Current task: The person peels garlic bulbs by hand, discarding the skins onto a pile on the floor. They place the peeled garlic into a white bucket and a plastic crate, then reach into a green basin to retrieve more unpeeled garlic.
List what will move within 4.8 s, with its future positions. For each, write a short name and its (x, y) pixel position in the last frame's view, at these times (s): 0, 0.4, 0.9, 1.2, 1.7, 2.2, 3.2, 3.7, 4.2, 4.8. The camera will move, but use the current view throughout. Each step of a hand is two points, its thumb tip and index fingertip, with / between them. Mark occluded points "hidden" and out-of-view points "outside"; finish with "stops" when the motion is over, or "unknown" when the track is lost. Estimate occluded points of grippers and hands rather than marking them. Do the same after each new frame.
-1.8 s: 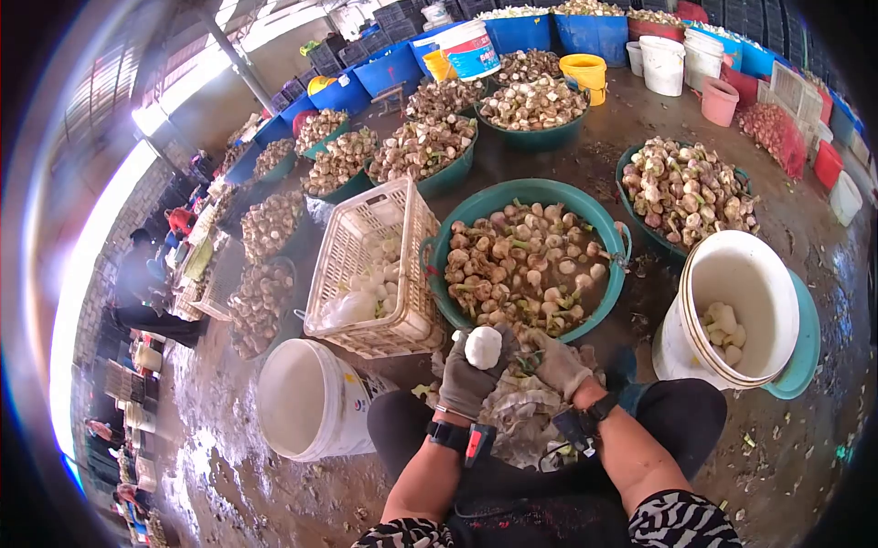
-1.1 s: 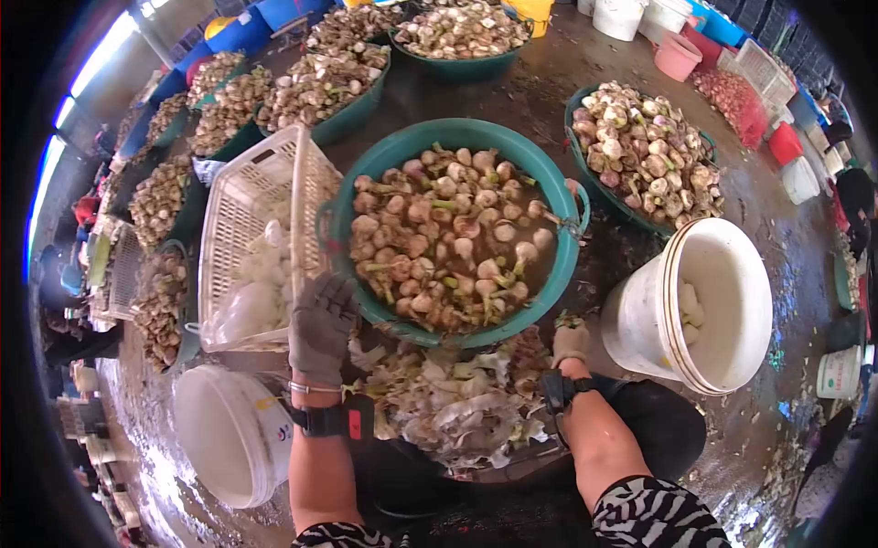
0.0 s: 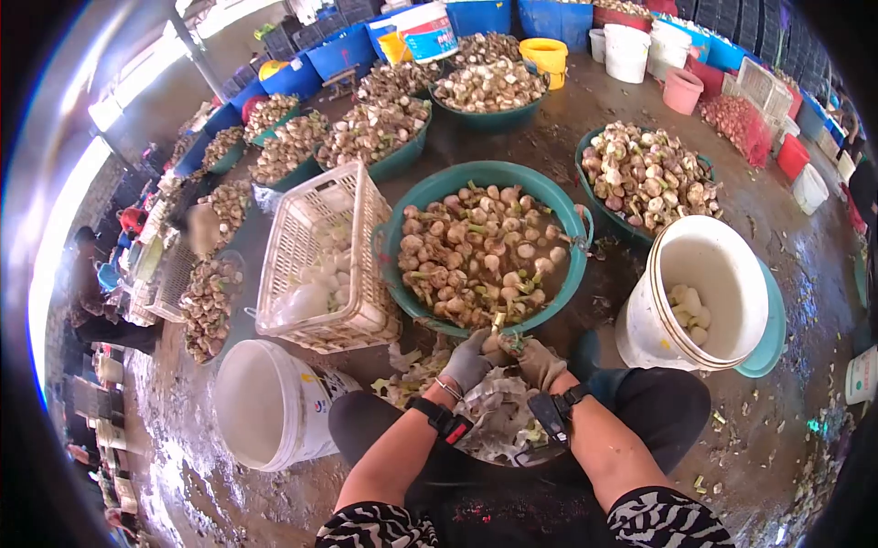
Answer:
garlic bulb: (495, 344) (482, 355) (483, 347) (481, 341) (480, 333) (458, 317) (423, 291) hidden hidden hidden
garlic bulb: hidden hidden hidden hidden hidden hidden hidden hidden (484, 300) (466, 339)
left hand: (505, 357)/(496, 335) (489, 369)/(474, 339) (485, 360)/(473, 335) (485, 352)/(478, 335) (473, 345)/(467, 332) (448, 323)/(460, 315) (404, 279)/(413, 279) (405, 254)/(411, 255) (485, 317)/(472, 284) (479, 357)/(463, 329)
right hand: (500, 352)/(499, 348) (491, 341)/(484, 344) (488, 351)/(479, 348) (497, 353)/(492, 343) (490, 365)/(484, 346) (471, 342)/(465, 330) (475, 332)/(467, 325) (512, 282)/(515, 272) (500, 292)/(492, 296) (479, 346)/(473, 336)

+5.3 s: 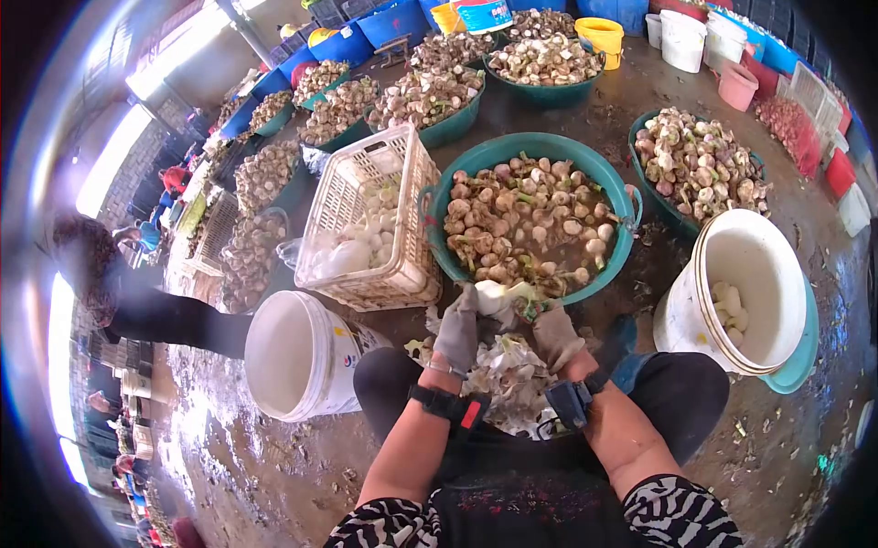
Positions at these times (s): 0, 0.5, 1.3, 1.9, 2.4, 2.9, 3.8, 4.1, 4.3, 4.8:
garlic bulb: hidden hidden hidden hidden (504, 259) (493, 289) (494, 300) (474, 287) (504, 287) (738, 239)
left hand: (484, 290)/(491, 289) (454, 275)/(478, 270) (460, 208)/(469, 211) (496, 231)/(502, 233) (508, 255)/(493, 222) (489, 283)/(495, 275) (486, 283)/(492, 276) (451, 268)/(477, 264) (480, 263)/(497, 262) (489, 230)/(498, 233)
right hand: (515, 313)/(508, 302) (531, 338)/(523, 328) (589, 250)/(592, 240) (553, 214)/(553, 221) (515, 228)/(509, 238) (509, 297)/(509, 284) (534, 316)/(534, 298) (531, 336)/(535, 318) (509, 283)/(501, 274) (593, 228)/(598, 221)

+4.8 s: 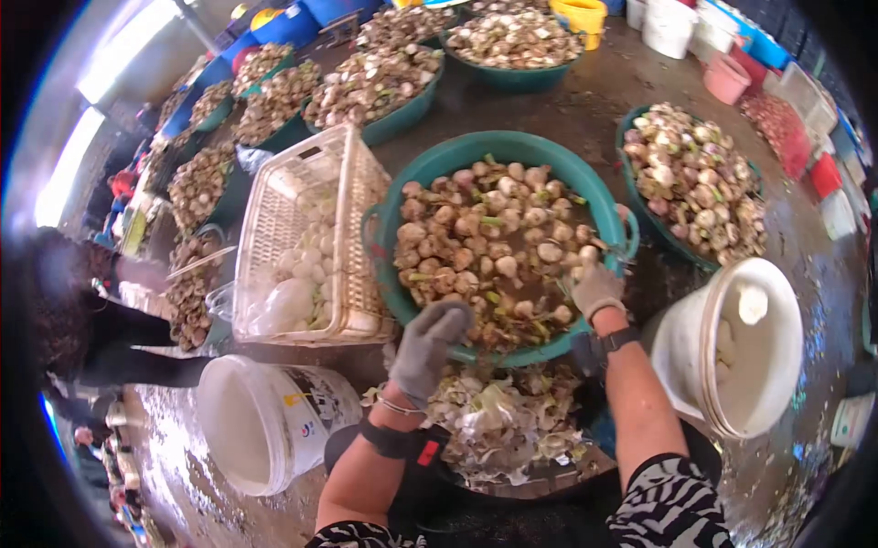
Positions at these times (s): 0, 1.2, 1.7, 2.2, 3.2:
garlic bulb: hidden (467, 405) (480, 405) (449, 386) hidden
left hand: (454, 312)/(465, 310) (475, 423)/(467, 390) (481, 413)/(464, 387) (417, 370)/(450, 359) (403, 296)/(414, 292)
right hand: (581, 272)/(586, 260) (491, 408)/(491, 395) (495, 421)/(487, 406) (513, 421)/(516, 400) (487, 297)/(495, 302)

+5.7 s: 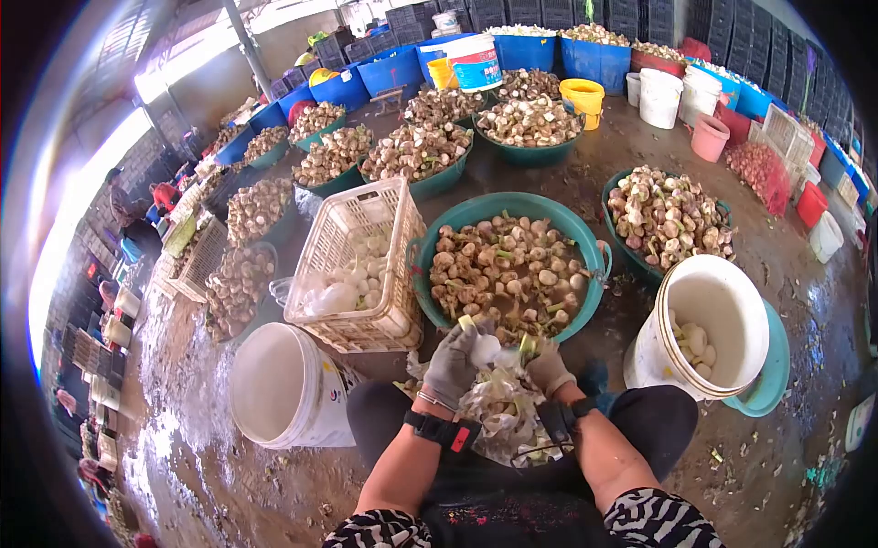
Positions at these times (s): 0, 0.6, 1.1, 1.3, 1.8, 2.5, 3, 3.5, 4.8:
garlic bulb: (484, 348) (367, 222) hidden hidden hidden hidden hidden hidden hidden
garlic bulb: hidden hidden (488, 294) (497, 303) (492, 330) (493, 335) (473, 317) (317, 306) hidden
left hand: (471, 326)/(481, 318) (377, 259)/(394, 259) (486, 303)/(481, 273) (500, 314)/(492, 292) (499, 342)/(485, 322) (490, 328)/(482, 320) (454, 308)/(472, 305) (305, 301)/(311, 300) (477, 282)/(472, 278)
right hand: (518, 363)/(519, 350) (513, 318)/(517, 307) (500, 297)/(500, 297) (511, 302)/(506, 302) (502, 329)/(498, 325) (504, 348)/(500, 339) (500, 388)/(496, 377) (527, 284)/(532, 271) (497, 274)/(503, 271)

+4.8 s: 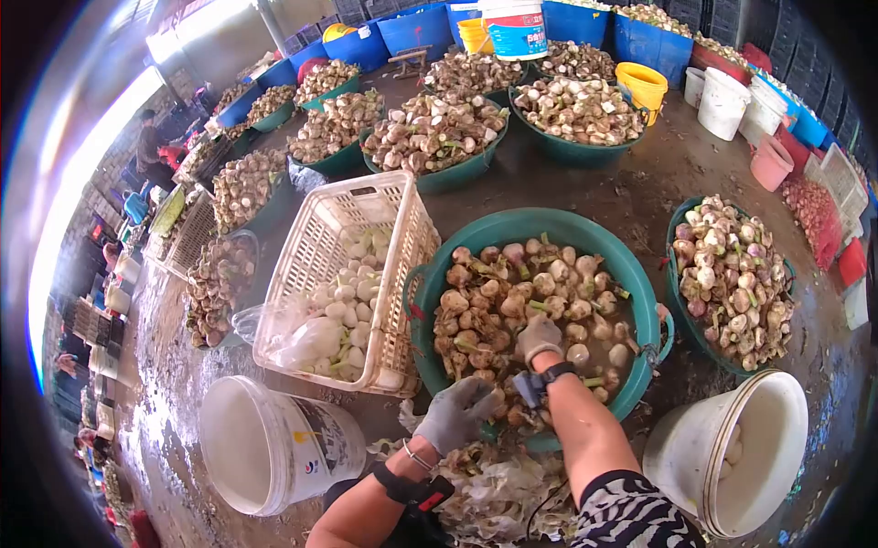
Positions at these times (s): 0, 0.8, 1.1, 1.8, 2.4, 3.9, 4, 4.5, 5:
garlic bulb: hidden (497, 473) (493, 483) (500, 483) (497, 450) (488, 383) (409, 308) hidden hidden
left hand: (496, 399)/(490, 385) (509, 495)/(492, 454) (474, 490)/(498, 484) (499, 498)/(506, 480) (482, 434)/(504, 423) (445, 354)/(470, 352) (397, 318)/(426, 311) (520, 412)/(527, 396) (502, 470)/(513, 437)
right hand: (524, 332)/(532, 325) (511, 479)/(508, 461) (512, 483)/(510, 465) (524, 473)/(527, 460) (517, 459)/(516, 441) (501, 440)/(506, 415) (507, 438)/(513, 409) (528, 412)/(520, 375) (497, 437)/(491, 415)

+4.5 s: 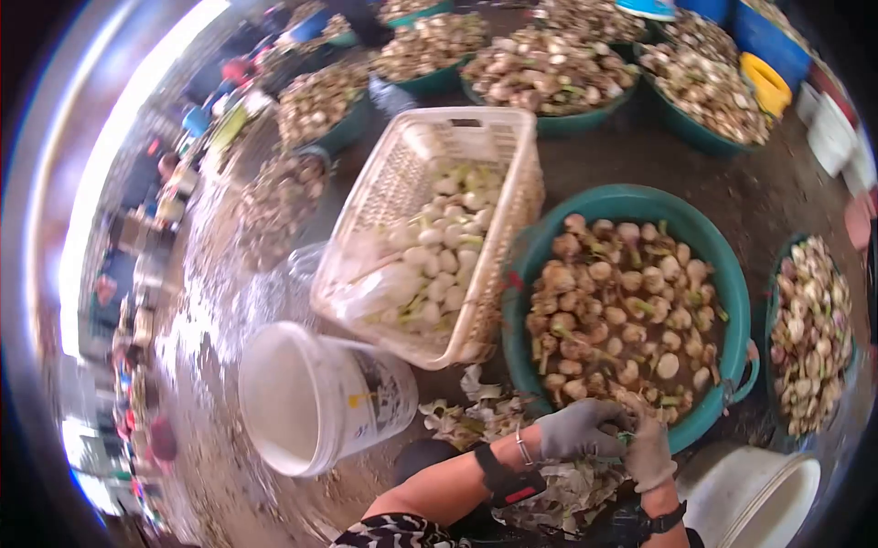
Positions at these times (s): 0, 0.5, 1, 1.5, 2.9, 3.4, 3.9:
left hand: (618, 449)/(627, 428) (588, 515)/(608, 481) outside/(511, 541) (275, 396)/(267, 380) (651, 368)/(646, 365) (700, 376)/(722, 406) unknown
right hand: (616, 438)/(623, 397) (590, 474)/(591, 449) (504, 535)/(501, 506) (600, 523)/(597, 513) (660, 392)/(666, 394) (695, 414)/(689, 417) (825, 444)/(798, 454)

